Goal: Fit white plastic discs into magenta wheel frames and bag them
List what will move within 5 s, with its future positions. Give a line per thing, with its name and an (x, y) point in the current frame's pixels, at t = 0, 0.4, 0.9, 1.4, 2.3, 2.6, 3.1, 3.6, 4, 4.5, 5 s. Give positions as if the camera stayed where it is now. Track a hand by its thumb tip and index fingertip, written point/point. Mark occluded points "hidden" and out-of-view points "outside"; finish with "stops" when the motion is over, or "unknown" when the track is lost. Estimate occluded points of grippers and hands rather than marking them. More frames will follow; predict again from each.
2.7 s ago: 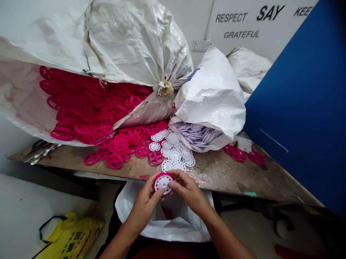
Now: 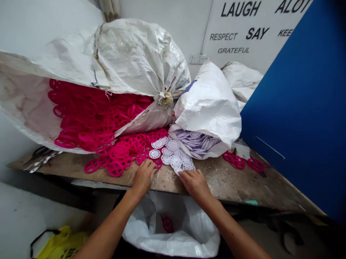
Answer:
white plastic disc: (180, 170) (178, 168) (168, 182) (166, 189) hidden hidden hidden hidden hidden hidden hidden
magenta wheel frame: (156, 163) (170, 177) (166, 180) (166, 186) hidden hidden hidden hidden hidden hidden hidden
white plastic disc: hidden hidden (189, 168) (189, 168) (175, 165) (163, 174) (165, 185) hidden hidden hidden hidden
magenta wheel frame: (142, 158) (142, 158) (142, 158) (142, 158) (143, 159) (161, 173) (165, 182) hidden hidden hidden hidden
white plastic disc: hidden hidden hidden hidden hidden (176, 162) (176, 162) (176, 163) (179, 161) (164, 179) (164, 189)
magenta wheel frame: hidden hidden hidden hidden hidden (143, 158) (143, 158) (143, 158) (150, 161) (162, 175) (164, 186)
left hand: (156, 169)/(158, 171) (168, 185)/(172, 186) (166, 179)/(167, 174) (168, 192)/(167, 180) (146, 165)/(148, 166) (159, 172)/(160, 169) (166, 189)/(164, 176) (148, 174)/(152, 170) (150, 167)/(151, 167) (160, 176)/(162, 171) (165, 191)/(163, 182)
right hand: (181, 176)/(179, 175) (182, 167)/(183, 170) (175, 178)/(171, 174) (172, 186)/(171, 182) (176, 164)/(176, 160) (169, 171)/(167, 166) (170, 183)/(168, 177) (175, 168)/(174, 162) (179, 160)/(178, 158) (170, 173)/(165, 170) (168, 191)/(167, 183)

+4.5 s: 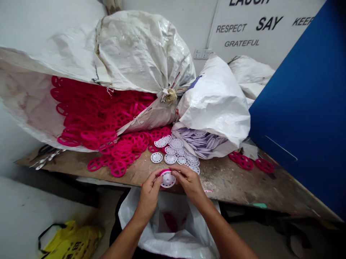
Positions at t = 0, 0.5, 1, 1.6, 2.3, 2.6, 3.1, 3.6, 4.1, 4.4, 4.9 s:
white plastic disc: (168, 179) (167, 189) hidden hidden hidden hidden hidden hidden hidden hidden hidden
magenta wheel frame: (166, 176) (168, 186) hidden hidden hidden hidden hidden hidden hidden hidden hidden
white plastic disc: (170, 159) (170, 159) (170, 159) (171, 158) (165, 179) (167, 183) (172, 202) hidden hidden hidden hidden
magenta wheel frame: (118, 169) (118, 169) (113, 172) (131, 168) (163, 178) (167, 179) (171, 199) hidden hidden hidden hidden
white plastic disc: (157, 158) (157, 158) (157, 158) (157, 158) (157, 158) (157, 158) (157, 158) (155, 157) (161, 154) (175, 159) (173, 169)
magenta wheel frame: hidden hidden hidden hidden hidden hidden hidden hidden (142, 142) (151, 147) (168, 172)
left hand: (163, 176)/(165, 170) (168, 192)/(166, 182) (120, 175)/(117, 172) (135, 169)/(132, 166) (161, 176)/(163, 171) (164, 179)/(165, 172) (169, 205)/(169, 189) (116, 158)/(117, 155) (142, 147)/(141, 139) (151, 144)/(152, 139) (167, 169)/(168, 164)
right hand: (173, 173)/(168, 170) (172, 192)/(170, 183) (170, 167)/(169, 159) (170, 160)/(171, 156) (171, 176)/(168, 172) (173, 175)/(169, 174) (171, 187)/(168, 181) (157, 163)/(159, 160) (167, 156)/(166, 158) (176, 151)/(172, 152) (179, 169)/(175, 159)

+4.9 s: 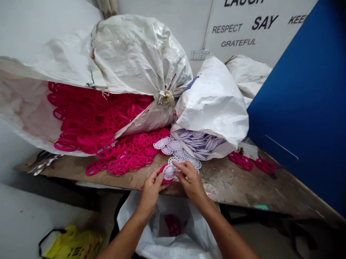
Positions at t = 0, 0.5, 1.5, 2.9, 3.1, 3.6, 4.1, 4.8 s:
white plastic disc: (169, 172) (170, 183) hidden hidden hidden hidden hidden hidden
white plastic disc: hidden (174, 162) (173, 162) (167, 187) (169, 200) hidden hidden hidden
magenta wheel frame: hidden hidden (138, 162) (167, 184) (168, 197) hidden hidden hidden
white plastic disc: hidden (193, 172) (193, 172) (193, 172) (193, 172) (193, 171) (181, 173) (169, 187)
magenta wheel frame: hidden hidden hidden (151, 155) (151, 155) (151, 154) (174, 179) (168, 184)
left hand: (164, 172)/(166, 166) (166, 179)/(169, 173) (146, 167)/(149, 165) (168, 191)/(166, 180) (169, 204)/(170, 191) (153, 159)/(155, 159) (171, 188)/(174, 186) (164, 182)/(168, 176)
right hand: (177, 171)/(173, 161) (174, 174)/(169, 174) (172, 167)/(174, 162) (171, 189)/(168, 179) (175, 196)/(172, 186) (192, 175)/(191, 169) (183, 168)/(183, 171) (173, 178)/(168, 177)

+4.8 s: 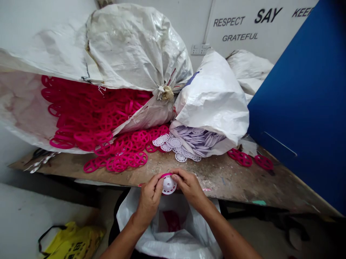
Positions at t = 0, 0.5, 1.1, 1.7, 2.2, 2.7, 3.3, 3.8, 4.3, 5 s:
white plastic disc: (168, 185) (170, 207) hidden hidden hidden hidden hidden hidden hidden hidden
magenta wheel frame: (168, 181) (169, 201) hidden hidden hidden hidden hidden hidden hidden hidden
white plastic disc: (181, 157) (181, 157) (177, 166) (178, 165) (180, 167) (180, 172) (171, 183) (172, 207) (169, 225) (169, 225)
magenta wheel frame: hidden hidden (152, 162) (185, 182) (182, 196) (174, 180) (170, 181) (172, 204) (169, 224) (169, 224)
white plastic disc: hidden hidden hidden hidden hidden hidden hidden hidden (192, 149) (171, 176)
magenta wheel frame: hidden hidden hidden (135, 159) (135, 159) (135, 159) (135, 159) (135, 159) (137, 157) (168, 178)
left hand: (163, 179)/(167, 173) (168, 205)/(170, 191) (149, 170)/(154, 168) (163, 177)/(165, 170) (176, 188)/(175, 176) (171, 178)/(170, 172) (167, 182)/(169, 173) (164, 202)/(165, 189) (139, 164)/(140, 163) (164, 173)/(165, 170)
right hand: (173, 175)/(167, 174) (174, 190)/(171, 182) (179, 169)/(178, 166) (181, 165)/(181, 160) (184, 167)/(184, 160) (184, 175)/(182, 166) (177, 178)/(172, 173) (187, 168)/(184, 164) (190, 151)/(189, 152) (180, 172)/(176, 167)

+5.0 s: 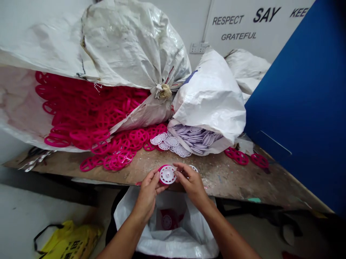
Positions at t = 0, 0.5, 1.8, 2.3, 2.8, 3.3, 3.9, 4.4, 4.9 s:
white plastic disc: (192, 170) (192, 170) (189, 171) (189, 172) (248, 170) (256, 172) stops
magenta wheel frame: (149, 145) (149, 145) (147, 147) (157, 161) (161, 169) (156, 174) (164, 179) (168, 183) hidden
white plastic disc: hidden hidden hidden hidden hidden (187, 151) (166, 182) (169, 185) hidden
left hand: (161, 172)/(162, 168) (161, 174)/(164, 169) (148, 152)/(151, 151) (154, 167)/(154, 169) (163, 170)/(158, 161) (157, 173)/(151, 168) (161, 176)/(164, 172) (169, 192)/(167, 179) (131, 172)/(134, 168)
right hand: (178, 171)/(173, 165) (176, 182)/(168, 181) (189, 176)/(187, 169) (192, 179)/(190, 177) (237, 163)/(236, 161) (188, 154)/(184, 152) (172, 178)/(166, 171) (172, 189)/(171, 176) (181, 165)/(180, 159)

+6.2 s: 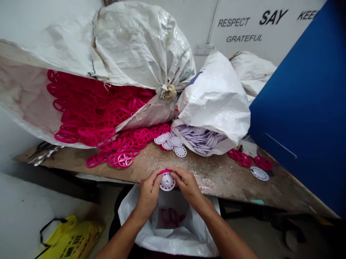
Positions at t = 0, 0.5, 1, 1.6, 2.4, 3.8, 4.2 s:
white plastic disc: (167, 181) (167, 183) (168, 196) hidden hidden hidden hidden
magenta wheel frame: (167, 178) (166, 180) (167, 192) hidden hidden hidden hidden
white plastic disc: hidden hidden hidden (183, 149) (165, 177) hidden hidden
magenta wheel frame: (124, 160) (124, 160) (124, 160) (120, 160) (163, 173) hidden hidden
white plastic disc: hidden hidden hidden hidden (180, 152) (167, 165) (163, 177)
magenta wheel frame: hidden hidden hidden hidden hidden (155, 171) (162, 174)
left hand: (163, 176)/(166, 169) (166, 183)/(165, 177) (170, 201)/(169, 186) (126, 165)/(127, 165) (160, 174)/(162, 167) (155, 172)/(151, 164) (159, 172)/(162, 168)
right hand: (171, 173)/(165, 169) (171, 183)/(168, 173) (172, 181)/(169, 183) (184, 153)/(182, 150) (169, 169)/(164, 166) (174, 164)/(172, 157) (168, 171)/(162, 167)

